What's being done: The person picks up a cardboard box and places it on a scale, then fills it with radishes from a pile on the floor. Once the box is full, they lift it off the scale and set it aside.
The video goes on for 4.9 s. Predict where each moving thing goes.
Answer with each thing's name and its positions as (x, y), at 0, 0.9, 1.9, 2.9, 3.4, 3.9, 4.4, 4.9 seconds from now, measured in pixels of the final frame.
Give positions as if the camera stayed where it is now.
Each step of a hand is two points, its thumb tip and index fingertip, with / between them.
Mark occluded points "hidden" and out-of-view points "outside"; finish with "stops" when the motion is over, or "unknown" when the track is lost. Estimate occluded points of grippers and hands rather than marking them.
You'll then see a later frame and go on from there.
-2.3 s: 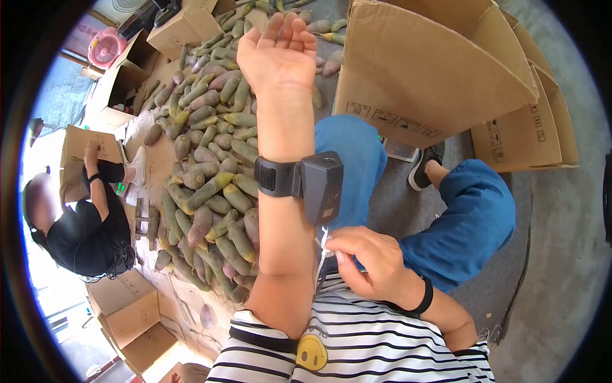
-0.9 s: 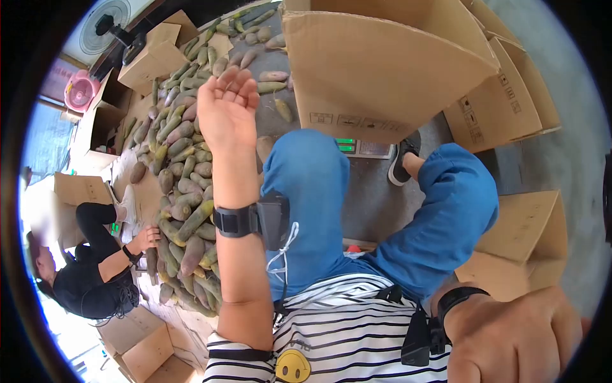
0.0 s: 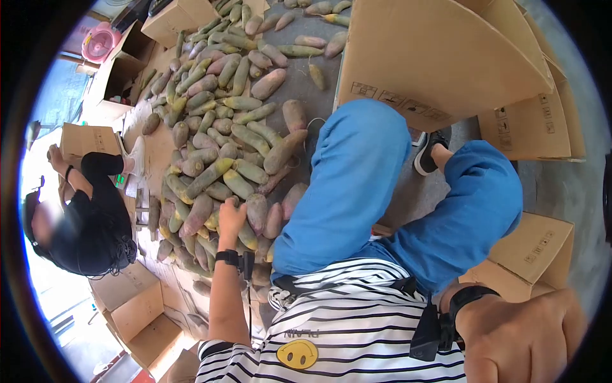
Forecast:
large open cardboard box: (440, 57) (448, 31) (455, 35) (442, 41) stops
open cardboard box: (521, 259) (521, 259) (521, 259) (525, 266) (561, 205) stops
left hand: (244, 204)/(234, 200) (279, 165)/(276, 157) (407, 37)/outside (359, 140)/(363, 98) (354, 138)/(354, 95) (357, 143)/(359, 96) (268, 205)/(255, 192) (206, 190)/(191, 179)

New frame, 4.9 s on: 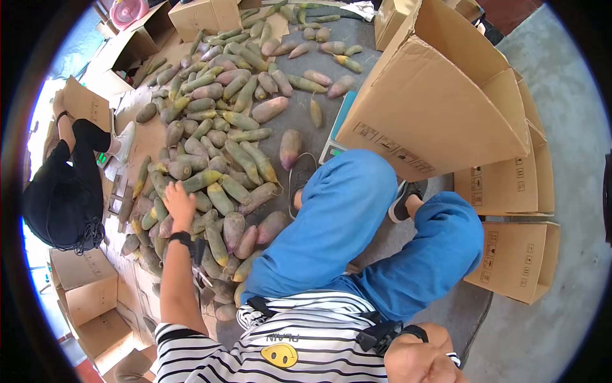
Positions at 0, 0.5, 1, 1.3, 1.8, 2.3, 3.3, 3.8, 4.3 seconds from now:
long green radish with yellow tip: (199, 181) (208, 185) (246, 158) (346, 16) hidden hidden hidden hidden hidden
plump grey-purple radish: (233, 231) (233, 231) (233, 231) (233, 231) (233, 231) (237, 226) outside hidden hidden
purple-green radish: (167, 225) (167, 225) (167, 225) (167, 225) (167, 225) (167, 225) (167, 225) (167, 225) (179, 215)
left hand: (191, 196)/(179, 181) (197, 207)/(187, 197) (228, 178)/(232, 181) (324, 50)/(313, 37) (329, 83)/(314, 75) (245, 227)/(226, 216) outside (293, 193)/(284, 185) (180, 223)/(166, 212)
right hand: outside (497, 382)/(536, 371) (549, 306)/(578, 242) (479, 104)/(494, 94) (475, 112)/(489, 108) (474, 111)/(490, 104) (478, 118)/(492, 113) (485, 122)/(496, 119) (483, 121)/(493, 117)

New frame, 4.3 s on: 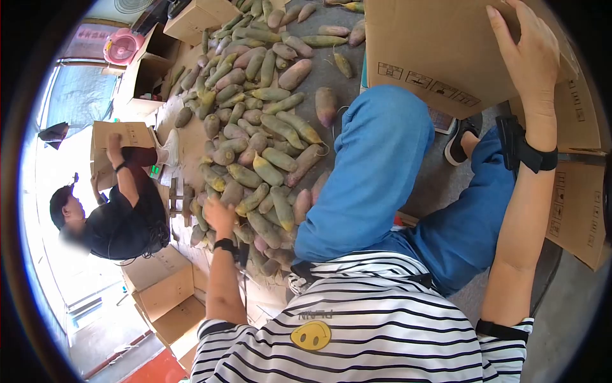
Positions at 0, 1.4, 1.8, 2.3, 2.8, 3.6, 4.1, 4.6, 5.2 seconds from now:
green radish with yellow tip: (282, 208) (282, 208) (282, 208) (277, 200) (206, 3) hidden hidden hidden hidden
pinkish radish: (302, 206) (302, 206) (302, 206) (302, 206) (302, 206) (298, 203) (305, 200) (287, 188) outside
left hand: (229, 205)/(214, 199) (300, 12)/(298, 10) (286, 208)/(273, 205) (292, 211)/(278, 210) (233, 16)/(224, 2) (301, 211)/(292, 206) (309, 207)/(299, 196) (289, 196)/(277, 185) outside
right hand: (501, 16)/(511, 9) (503, 18)/(514, 10) (497, 15)/(507, 5) (485, 5)/outside (492, 8)/(505, 3) (493, 8)/outside outside stops

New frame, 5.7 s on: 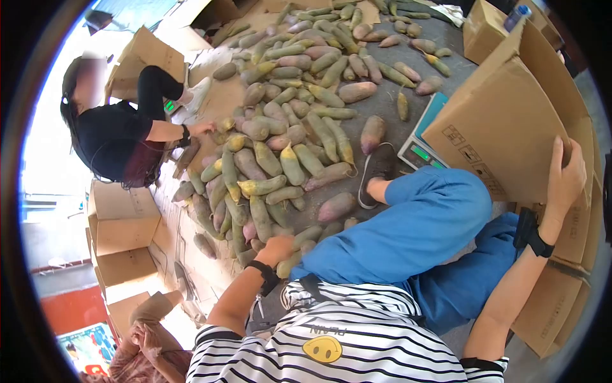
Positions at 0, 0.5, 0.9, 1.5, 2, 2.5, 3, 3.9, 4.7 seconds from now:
thick green radish: (280, 214) (280, 214) (280, 214) (273, 221) (365, 155) (562, 50) hidden hidden hidden
left hand: (293, 249)/(290, 243) (288, 233)/(278, 226) (270, 224)/(253, 223) (281, 221)/(279, 228) (342, 169)/(338, 163) (585, 93)/(567, 61) (339, 200)/(332, 188) (328, 214)/(322, 204) (320, 191)/(307, 180)

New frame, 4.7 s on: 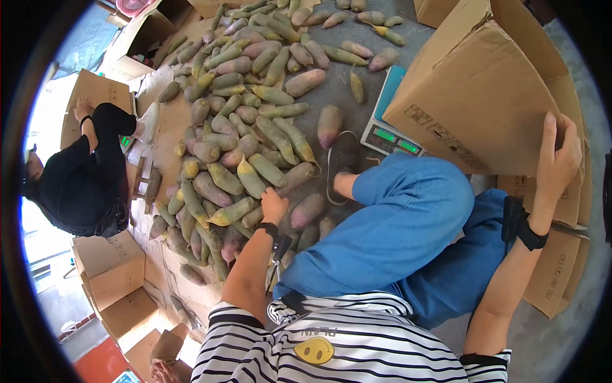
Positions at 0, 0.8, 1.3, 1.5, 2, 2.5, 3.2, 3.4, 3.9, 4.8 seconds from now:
long brownish-purple radish: (296, 177) (312, 179) (311, 186) (318, 137) (539, 74) hidden hidden hidden hidden hidden
left hand: (285, 199)/(271, 191) (321, 194)/(314, 201) (307, 191)/(306, 195) (305, 164)/(309, 162) (403, 34)/(401, 37) (233, 101)/(199, 83) (215, 72)/(162, 45) (211, 75)/(155, 42) (329, 153)/(303, 103) (294, 143)/(261, 98)

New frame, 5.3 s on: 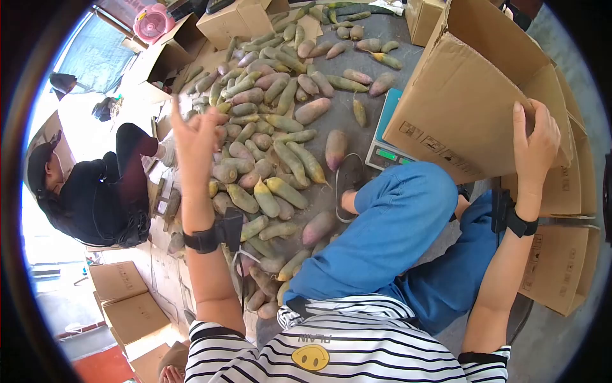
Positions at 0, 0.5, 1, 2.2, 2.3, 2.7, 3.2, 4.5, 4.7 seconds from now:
plump purple radish: (318, 228) (318, 228) (319, 224) (508, 42) (504, 62) hidden hidden hidden hidden
left hand: (213, 109)/(180, 102) (300, 234)/(296, 223) (318, 241)/(310, 217) (530, 69)/(494, 44) (468, 118)/(443, 66) (308, 231)/(299, 222) (202, 177)/(168, 168) (334, 154)/(320, 149) (342, 158)/(320, 148)

